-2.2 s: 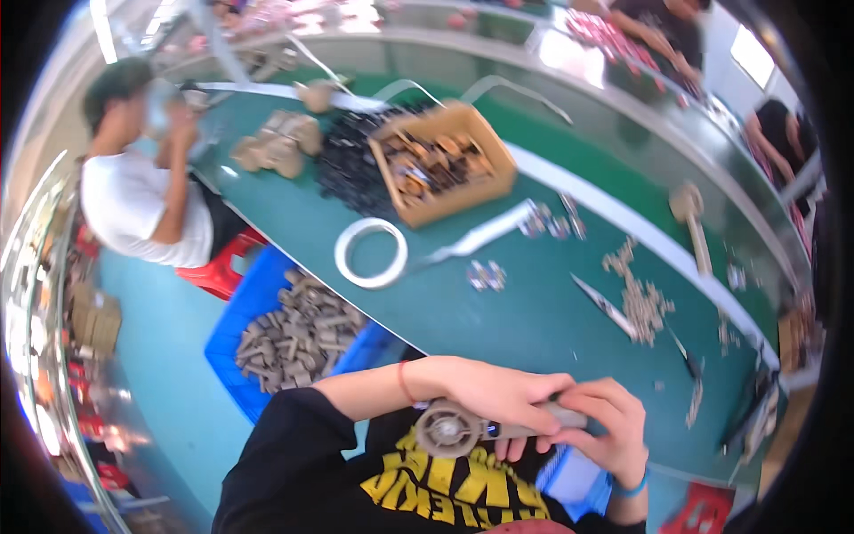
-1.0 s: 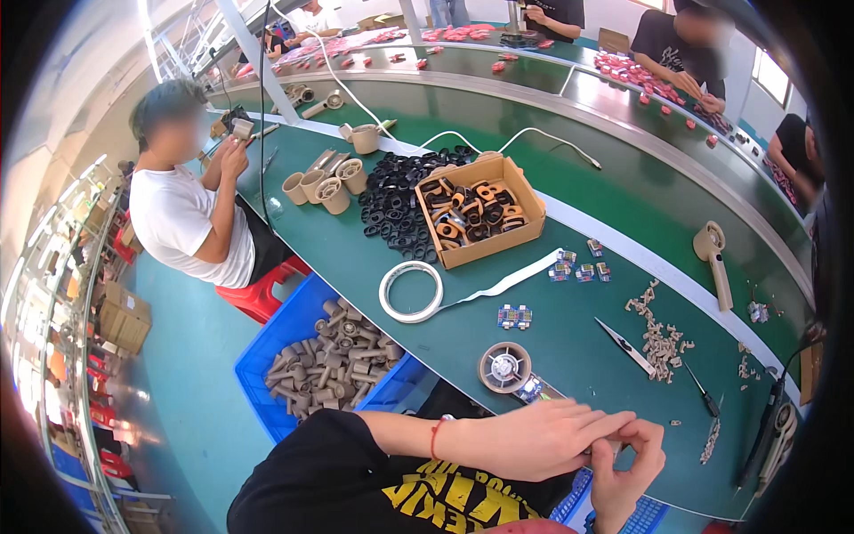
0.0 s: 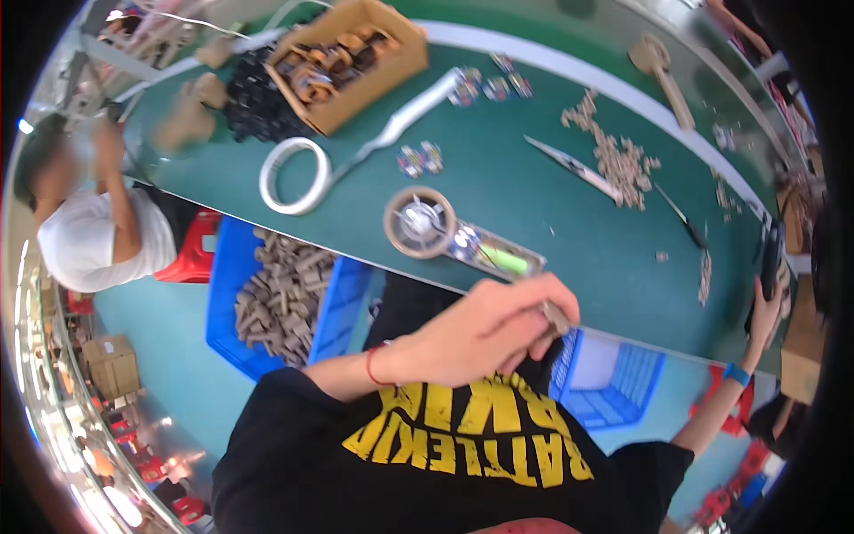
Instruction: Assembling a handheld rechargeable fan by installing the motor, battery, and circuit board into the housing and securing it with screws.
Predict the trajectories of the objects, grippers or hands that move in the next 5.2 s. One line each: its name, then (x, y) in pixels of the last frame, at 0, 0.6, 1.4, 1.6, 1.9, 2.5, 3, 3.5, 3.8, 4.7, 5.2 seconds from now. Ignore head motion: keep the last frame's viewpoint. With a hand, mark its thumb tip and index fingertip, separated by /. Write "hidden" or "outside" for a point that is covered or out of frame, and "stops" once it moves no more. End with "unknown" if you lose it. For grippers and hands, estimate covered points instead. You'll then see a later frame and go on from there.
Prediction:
beige handle cover: (552, 319) (539, 342) (531, 355) (530, 357) (531, 361) (532, 368) (537, 374) (535, 378) (534, 376) (568, 309) (556, 305)
black electric screwdriver: (770, 264) (692, 328) (660, 334) (654, 335) (651, 338) (646, 338) (641, 338) (645, 347) (645, 345) (721, 288) (764, 314)
left hand: (540, 316)/(571, 319) (531, 335)/(568, 332) (530, 354)/(561, 338) (530, 359)/(561, 345) (532, 362)/(562, 349) (533, 367)/(565, 357) (534, 374)/(566, 374) (527, 376)/(561, 374) (531, 375)/(559, 373) (602, 295)/(603, 254) (586, 300)/(592, 251)
right hand: (760, 281)/(770, 276) (747, 366)/(771, 281) (746, 337)/(751, 325) (739, 345)/(752, 324) (736, 356)/(751, 332) (748, 343)/(750, 334) (752, 355)/(756, 335) (765, 345)/(757, 340) (761, 338)/(755, 331) (768, 347)/(754, 267) (788, 361)/(782, 288)

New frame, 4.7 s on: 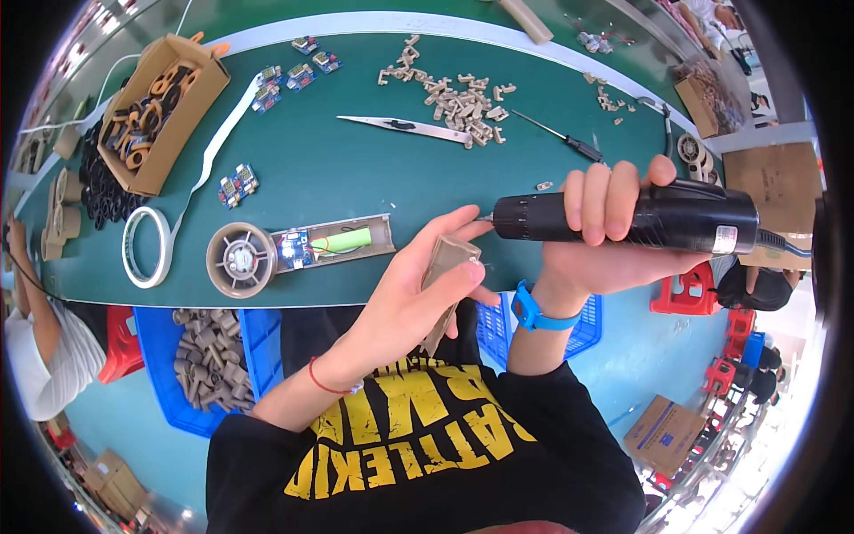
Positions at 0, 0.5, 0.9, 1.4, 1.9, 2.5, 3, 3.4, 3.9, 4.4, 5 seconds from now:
beige handle cover: (444, 287) (434, 284) (423, 296) (472, 239) (554, 248) (524, 273) (596, 231) (597, 190) (532, 198) (502, 205) (500, 215)
black electric screwdriver: (624, 218) (694, 218) (686, 125) (679, 186) stops
left hand: (474, 262)/(471, 210) (465, 268)/(458, 211) (430, 226)/(461, 230) (508, 266)/(475, 170) (594, 294)/(586, 182) (559, 283)/(557, 234) (496, 326)/(496, 305) (494, 477)/(522, 497) outside/(440, 530) (325, 523)/(354, 510) (312, 499)/(306, 460)
right hand: (716, 258)/(668, 173) (746, 257)/(714, 183) (680, 125)/(666, 131) (512, 256)/(522, 242) (658, 261)/(634, 281) (592, 298)/(595, 269) (593, 216)/(585, 208) (597, 179)/(601, 167) (536, 195)/(540, 169) (501, 208)/(510, 180) (364, 262)/(324, 218)

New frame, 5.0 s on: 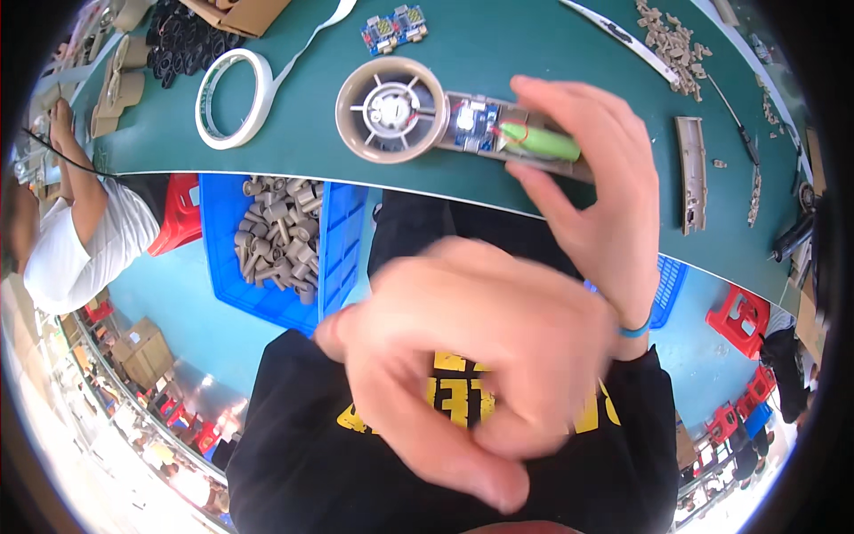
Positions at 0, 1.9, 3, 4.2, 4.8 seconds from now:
beige fan body with green battery: (470, 124) (486, 128) stops
black electric screwdriver: (794, 236) (794, 236) hidden (723, 98) (728, 100)
left hand: (497, 507)/(494, 446) (464, 152)/(491, 78) (475, 151)/(491, 106) (485, 147)/(489, 96) (486, 146)/(496, 96)
right hand: (542, 164)/(527, 93) (538, 182)/(549, 116) unknown

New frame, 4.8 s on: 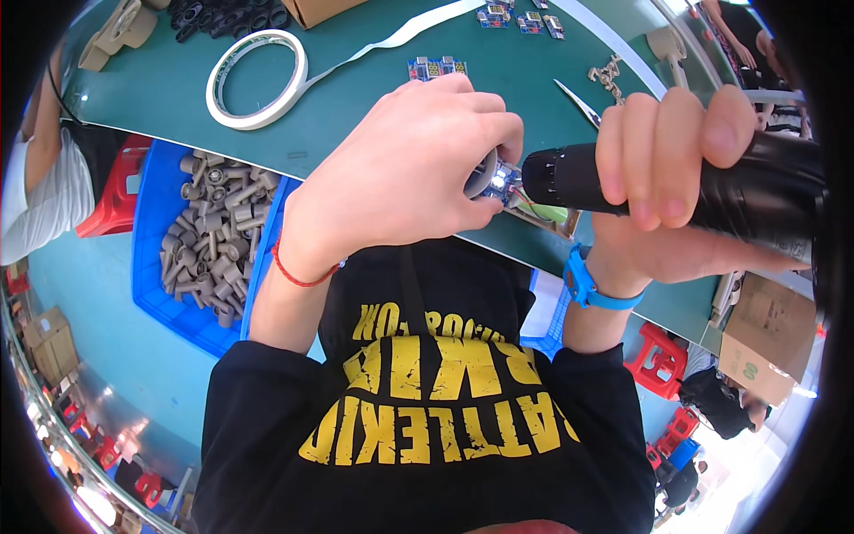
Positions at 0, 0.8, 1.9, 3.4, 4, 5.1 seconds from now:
beige fan body with green battery: (502, 182) (523, 184) (510, 190) (492, 201) (491, 203) (496, 206)
black electric screwdriver: (681, 180) (774, 222) (712, 253) (726, 267) stops
left hand: (476, 193)/(499, 154) (509, 200)/(521, 145) (482, 198)/(519, 168) (460, 217)/(479, 174) (462, 214)/(477, 174) (463, 198)/(503, 179)
right hand: (783, 334)/(715, 171) (750, 310)/(741, 150) (726, 222)/(705, 231) (492, 234)/(522, 195) stops

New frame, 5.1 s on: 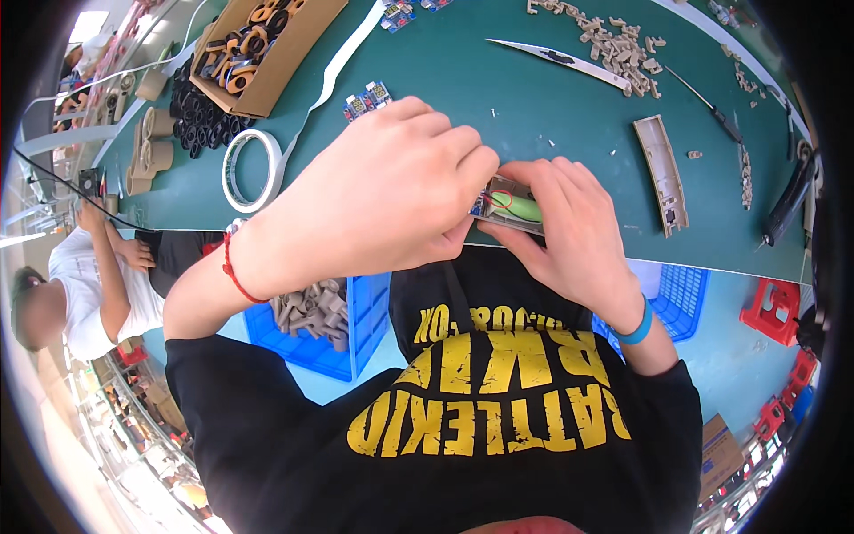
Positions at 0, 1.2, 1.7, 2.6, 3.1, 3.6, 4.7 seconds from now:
beige fan body with green battery: (482, 200) (478, 201) (472, 200) (475, 195) (483, 195) (499, 198) (486, 196)
small black hand screwdriver: (707, 105) (707, 105) (707, 105) (702, 98) (568, 177) hidden hidden
left hand: (441, 206)/(466, 175) (444, 217)/(471, 180) (450, 215)/(470, 175) (451, 212)/(469, 176) (465, 208)/(471, 173) (471, 209)/(470, 181) (459, 217)/(481, 171)
right hand: (496, 227)/(509, 177) (494, 233)/(506, 180) (499, 234)/(507, 182) (708, 96)/(707, 83) (593, 170)/(562, 151) (558, 173)/(548, 176) (516, 161)/(524, 170)

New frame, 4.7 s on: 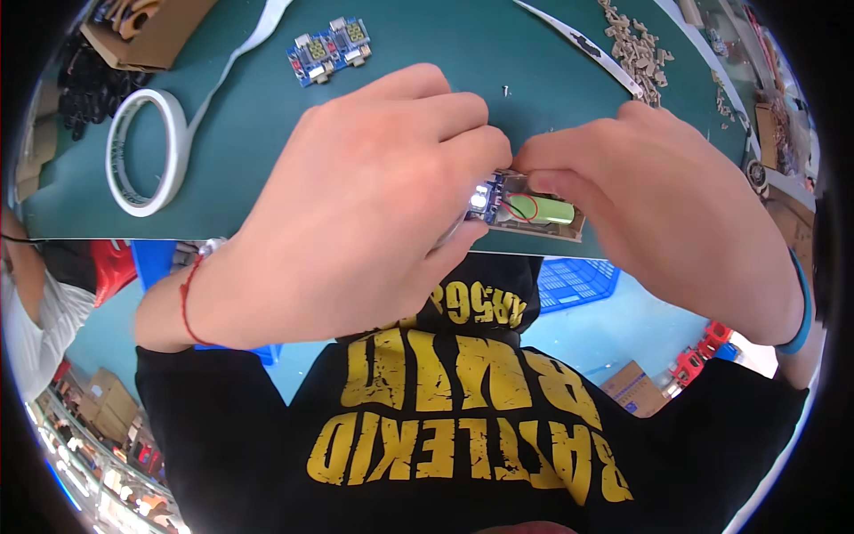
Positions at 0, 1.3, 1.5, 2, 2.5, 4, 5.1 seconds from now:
beige fan body with green battery: (487, 199) (473, 187) (474, 186) (475, 188) (467, 196) (479, 200) (484, 173)
beige handle cover: (655, 188) (655, 188) (655, 188) (711, 228) (627, 226) (638, 226) (638, 226)
small black hand screwdriver: hidden (696, 109) (701, 140) stops
left hand: (443, 219)/(489, 169) (456, 208)/(486, 164) (454, 210)/(483, 165) (452, 208)/(482, 164) (445, 216)/(480, 169) (458, 214)/(502, 176) (503, 158)/(500, 128)
right hand: (545, 170)/(539, 174) (684, 130)/(692, 88) (643, 177)/(655, 109) (712, 239)/(741, 163) (622, 253)/(643, 216) unknown

